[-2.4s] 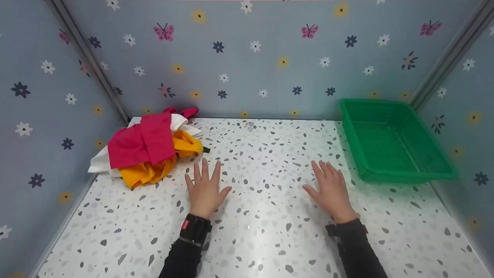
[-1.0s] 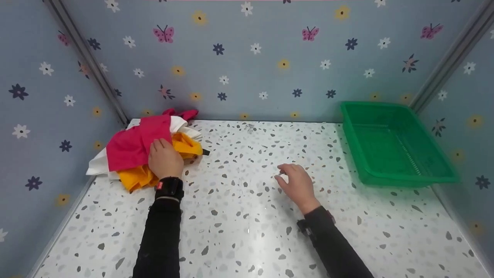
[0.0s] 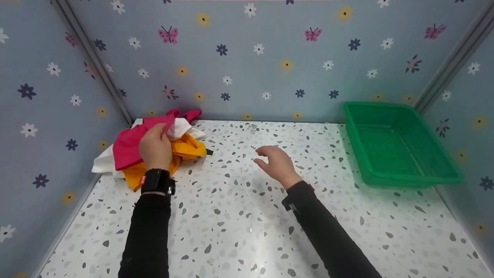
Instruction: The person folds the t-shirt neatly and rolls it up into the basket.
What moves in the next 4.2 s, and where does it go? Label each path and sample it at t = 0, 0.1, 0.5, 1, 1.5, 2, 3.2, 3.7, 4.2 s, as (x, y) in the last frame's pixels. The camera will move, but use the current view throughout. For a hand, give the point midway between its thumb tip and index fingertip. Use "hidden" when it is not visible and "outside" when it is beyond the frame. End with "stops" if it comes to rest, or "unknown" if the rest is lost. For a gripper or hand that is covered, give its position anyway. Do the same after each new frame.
pink t-shirt: (135, 141) (132, 142) (134, 141) (157, 136) (222, 143) (226, 150) (251, 134) (257, 137) (258, 161)
left hand: (161, 124) (161, 120) (167, 108) (202, 112) (222, 125) (225, 134) (193, 115) (195, 113) (205, 145)
right hand: (250, 153) (248, 152) (246, 152) (240, 148) (235, 146) (248, 135) (307, 114) (320, 112) (313, 144)

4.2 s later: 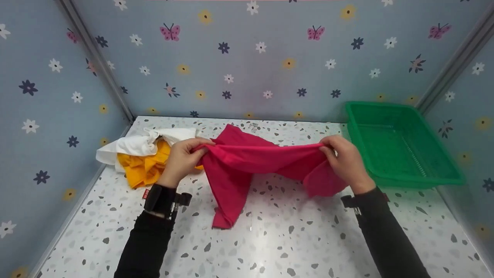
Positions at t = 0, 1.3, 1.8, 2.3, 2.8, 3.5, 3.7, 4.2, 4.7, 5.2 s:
pink t-shirt: (259, 160) (260, 175) stops
yellow t-shirt: (148, 167) (148, 167) (148, 167) (153, 161) (136, 164) (109, 173) stops
white t-shirt: (137, 145) (137, 145) (137, 145) (143, 143) (128, 143) (112, 146) stops
left hand: (206, 143) (215, 183) (206, 155) (199, 153) (176, 153) (154, 157) (163, 155) (218, 143) (233, 146) (226, 152)
right hand: (314, 143) (300, 195) (298, 193) (298, 193) (298, 191) (298, 191) (298, 191) (298, 193) (263, 197) (260, 203)

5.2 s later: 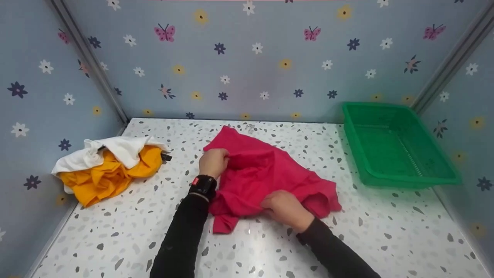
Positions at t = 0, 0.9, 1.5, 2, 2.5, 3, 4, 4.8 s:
pink t-shirt: (261, 176) (259, 188) (255, 159) (256, 166) (254, 186) (253, 189) (255, 188) (256, 164)
left hand: (223, 154) (200, 148) (191, 125) (194, 152) (201, 197) (201, 202) (217, 170) (182, 124)
right hand: (258, 206) (306, 164) (318, 123) (312, 141) (307, 178) (307, 197) (311, 198) (337, 151)

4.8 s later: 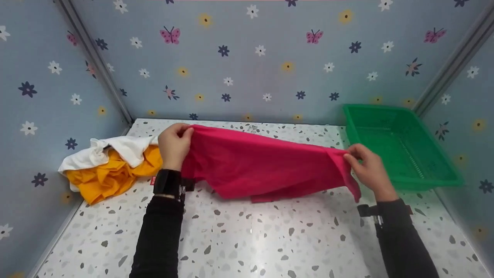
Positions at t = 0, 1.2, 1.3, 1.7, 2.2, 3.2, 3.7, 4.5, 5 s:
pink t-shirt: (259, 164) (258, 180) (257, 183) (257, 188) (257, 189) (264, 189) (267, 191) (272, 199) (273, 200)
left hand: (187, 124) (187, 165) (187, 175) (188, 196) (190, 187) (248, 155) (253, 159) (255, 213) (260, 181)
right hand: (339, 151) (329, 161) (324, 167) (319, 199) (321, 217) (319, 216) (319, 215) (320, 214) (331, 209)

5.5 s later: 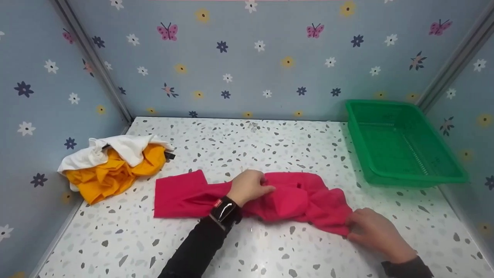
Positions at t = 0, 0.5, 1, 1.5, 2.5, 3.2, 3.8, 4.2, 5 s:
pink t-shirt: (274, 199) (274, 196) (268, 183) (266, 163) (265, 160) (273, 182) (273, 204) (274, 217) (273, 217)
left hand: (264, 186) (258, 176) (213, 136) (180, 112) (174, 107) (172, 152) (174, 183) (196, 193) (198, 195)
right hand: (342, 228) (344, 218) (357, 171) (372, 130) (394, 121) (379, 160) (383, 182) (330, 201) (322, 201)

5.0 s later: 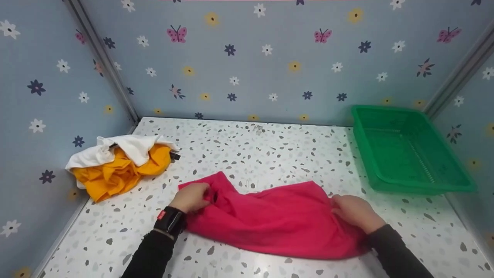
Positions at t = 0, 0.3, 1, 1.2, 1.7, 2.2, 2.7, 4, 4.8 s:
pink t-shirt: (276, 221) (277, 226) (277, 118) (274, 153) (272, 156) (270, 159) (267, 167) (266, 177) (268, 177)
left hand: (203, 196) (202, 199) (205, 104) (206, 127) (199, 143) (188, 166) (184, 187) (181, 209) (196, 193)
right hand: (327, 206) (328, 211) (343, 110) (337, 126) (338, 142) (342, 163) (338, 189) (336, 205) (334, 159)

